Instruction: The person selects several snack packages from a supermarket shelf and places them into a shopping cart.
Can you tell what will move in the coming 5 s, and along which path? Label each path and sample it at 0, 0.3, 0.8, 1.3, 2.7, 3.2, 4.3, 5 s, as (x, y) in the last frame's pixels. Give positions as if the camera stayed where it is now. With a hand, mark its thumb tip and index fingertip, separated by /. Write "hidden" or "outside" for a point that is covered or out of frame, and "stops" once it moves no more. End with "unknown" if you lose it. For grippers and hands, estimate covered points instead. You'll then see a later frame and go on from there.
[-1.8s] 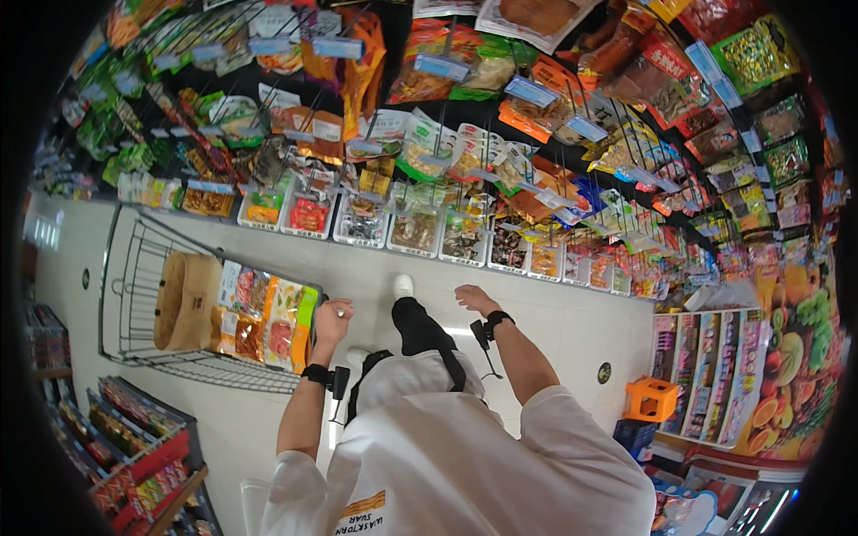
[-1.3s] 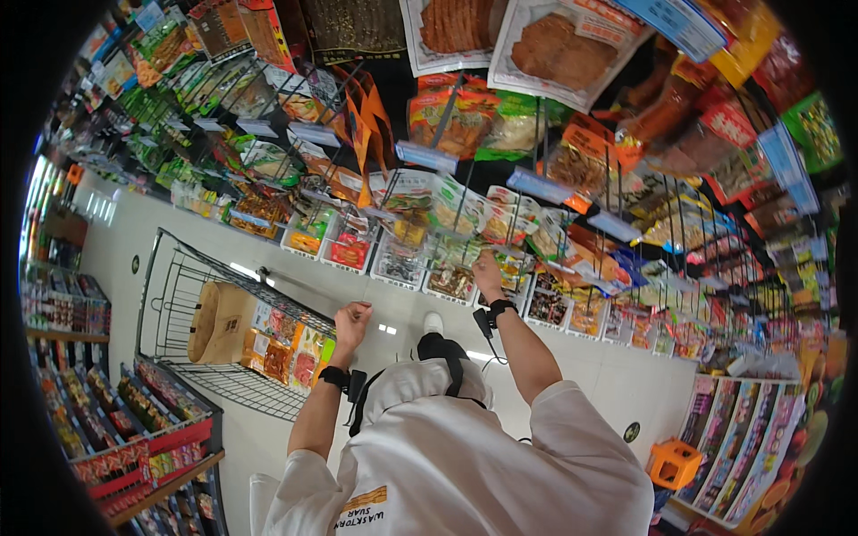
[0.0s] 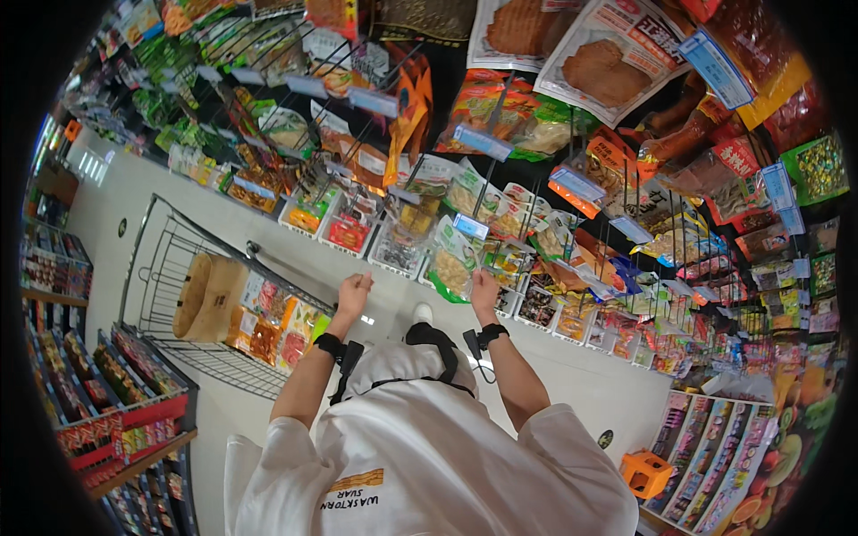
green and white snack pouch with round pieces: (452, 263) (435, 291) (421, 332) (502, 375) hidden (297, 419) (307, 430) (303, 424)
left hand: (378, 281)/(372, 284) (390, 310)/(379, 289) (409, 338)/(414, 333) (481, 381)/(483, 377) unknown
right hand: (477, 272)/(478, 277) (467, 295)/(470, 303) (450, 338)/(444, 328) (523, 383)/(513, 367) unknown

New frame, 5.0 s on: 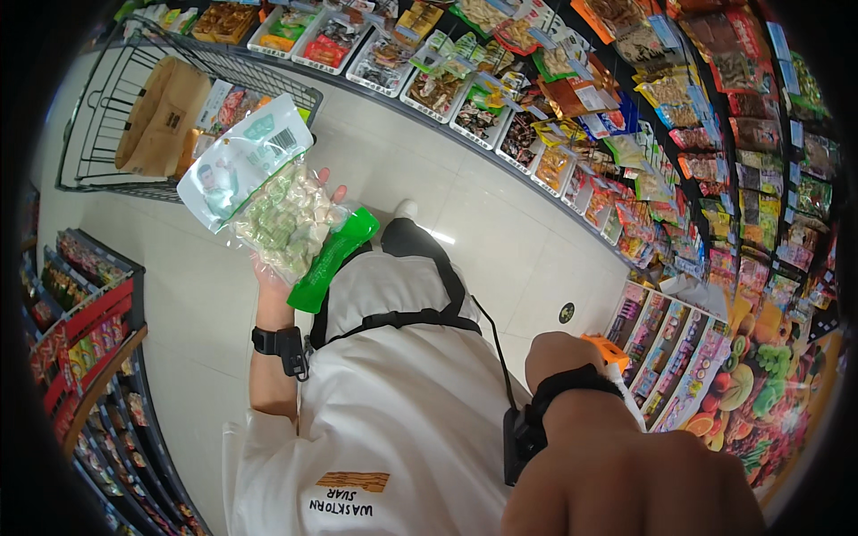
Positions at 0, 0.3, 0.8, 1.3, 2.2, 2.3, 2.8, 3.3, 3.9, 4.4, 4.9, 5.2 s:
green and white snack pouch with round pieces: (276, 204) (287, 209) (265, 213) (290, 204) (334, 147) (318, 147) (219, 124) stops
left hand: (260, 199)/(306, 170) (252, 203)/(306, 171) (240, 209)/(282, 174) (235, 205)/(279, 168) (297, 170)/(282, 172) (285, 169)/(267, 173) (248, 159)/(250, 165) (281, 197)/(282, 201) (327, 196)/(333, 204) (331, 172)/(334, 171) (359, 138)/(361, 139) (371, 113)/(373, 115)

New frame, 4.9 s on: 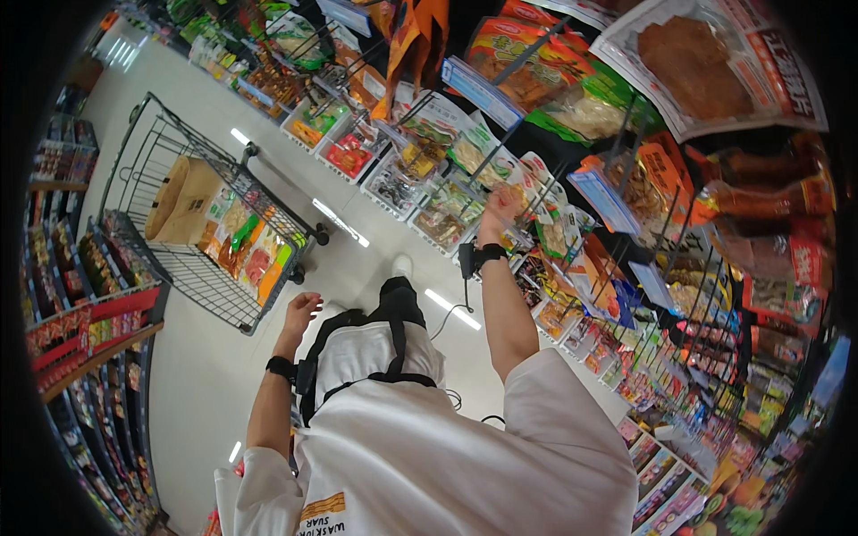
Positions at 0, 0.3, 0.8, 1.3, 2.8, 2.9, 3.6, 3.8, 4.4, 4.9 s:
green and white snack pouch with round pieces: (233, 217) (233, 217) (233, 217) (233, 217) (233, 217) (233, 217) (233, 217) (233, 217) (275, 204) (303, 193)
green and white chicken feet pouch: (477, 157) (480, 157) (476, 157) (463, 197) (344, 266) (343, 264) (283, 249) stops
left hand: (317, 299)/(321, 297) (328, 279)/(332, 278) (330, 278)/(337, 278) (325, 279)/(331, 279) (246, 321)/(251, 314) (249, 319)/(252, 313) (230, 297)/(223, 294) (215, 297)/(207, 290) stops
right hand: (494, 193)/(506, 187) (499, 182)/(517, 182) (489, 191)/(495, 189) (481, 222)/(485, 221) (256, 298)/(260, 290) (257, 296)/(261, 287) (268, 252)/(273, 244) (280, 245)/(283, 245) (270, 214)/(274, 216) (284, 203)/(286, 204)

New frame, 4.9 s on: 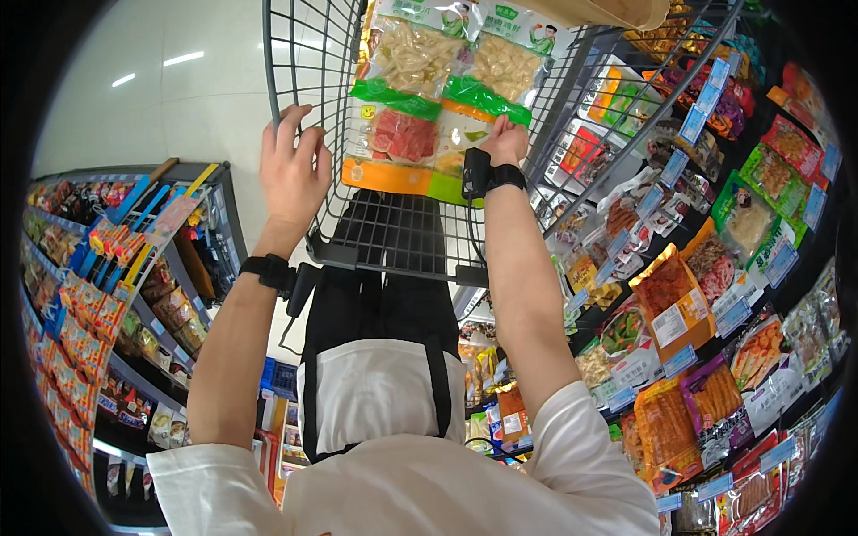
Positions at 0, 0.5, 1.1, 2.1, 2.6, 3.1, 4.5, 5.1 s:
green and white snack pouch with round pieces: (503, 64) (469, 206) stops
wire shopping cart: (436, 74) (436, 74) (452, 125) (452, 231) (437, 251) (437, 213) stops
left hand: (317, 143)/(321, 136) (328, 158)/(321, 128) (337, 288)/(351, 256) (359, 329)/(363, 304) outside outside (453, 448)/(457, 442) (446, 434)/(450, 429)
right hand: (520, 123)/(516, 121) (445, 217)/(445, 216) (442, 293)/(448, 269) (434, 353)/(441, 341) (426, 353)/(435, 338) (433, 365)/(450, 354) (522, 392)/(528, 385) (551, 387)/(553, 383)

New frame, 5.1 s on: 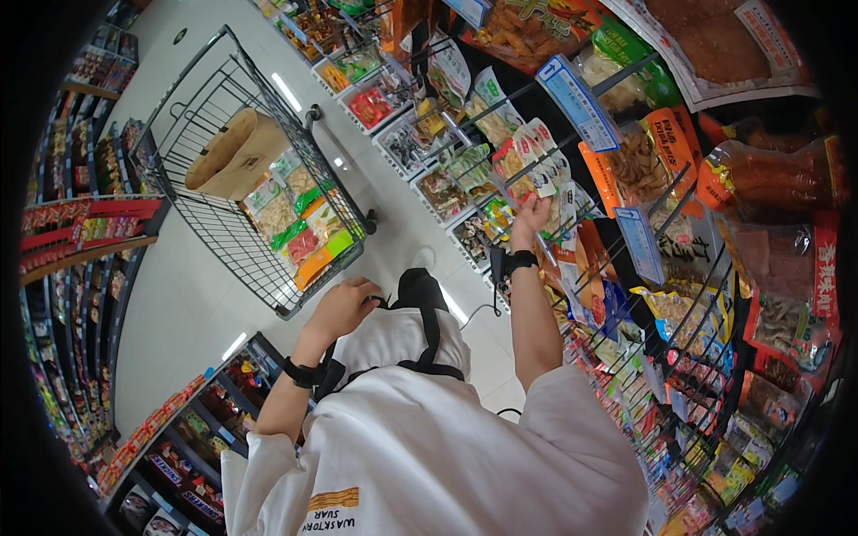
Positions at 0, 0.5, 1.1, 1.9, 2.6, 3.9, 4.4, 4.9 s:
red and white pouch of pale snacks: (521, 165) (482, 208) (333, 286) (314, 276) (296, 258) stops
left hand: (376, 306)/(378, 297) (354, 316)/(357, 303) (295, 316)/(291, 291) (283, 304)/(261, 290) (314, 322)/(304, 306) (327, 298)/(328, 291) (332, 312)/(333, 305) (326, 333)/(329, 327)
right hand: (533, 193)/(535, 192) (505, 224)/(504, 225) (347, 282)/(348, 287) (302, 280)/(306, 261) (427, 288)/(432, 282) (504, 229)/(515, 215) (529, 188)/(544, 177) (533, 188)/(537, 192)

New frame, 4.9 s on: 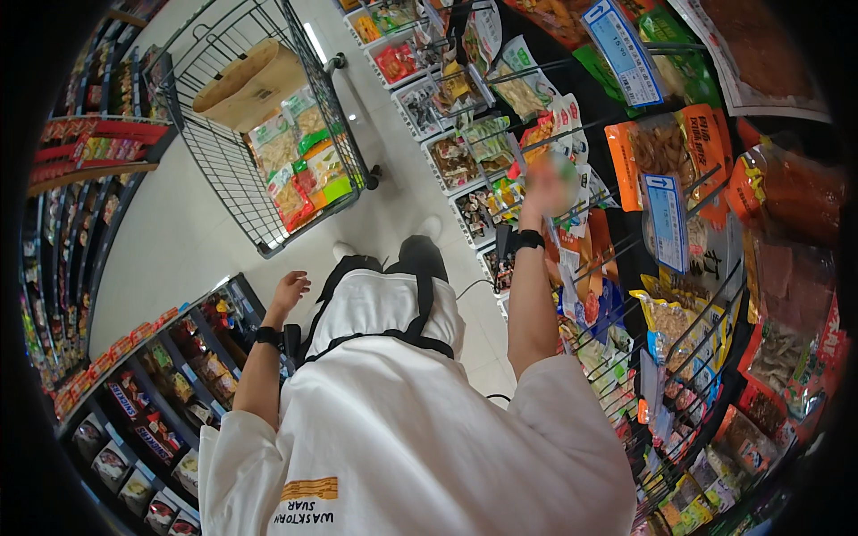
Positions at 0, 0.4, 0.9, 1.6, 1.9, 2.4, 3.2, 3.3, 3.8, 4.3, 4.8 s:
red and white pouch of orange chicken feet: (540, 145) (497, 169) (402, 215) (237, 280) (229, 288) (230, 300) (220, 300) (221, 301) (222, 296) (215, 300) (185, 323)
left hand: (304, 279)/(309, 273) (331, 238)/(338, 233) (358, 211)/(365, 201) (222, 276)/(232, 258) (214, 287)/(224, 266) (219, 302)/(224, 278) (212, 302)/(217, 277) (212, 304)/(217, 278) (214, 299)/(219, 275) (214, 300)/(207, 286) (202, 330)/(187, 324)
right hand: (549, 166)/(553, 172) (538, 190)/(530, 194) (450, 211)/(444, 211) (262, 260)/(264, 254) (254, 269)/(256, 260) (258, 283)/(258, 270) (246, 290)/(252, 277) (246, 289)/(251, 276) (248, 285)/(252, 271) (243, 294)/(239, 277) (228, 332)/(215, 327)

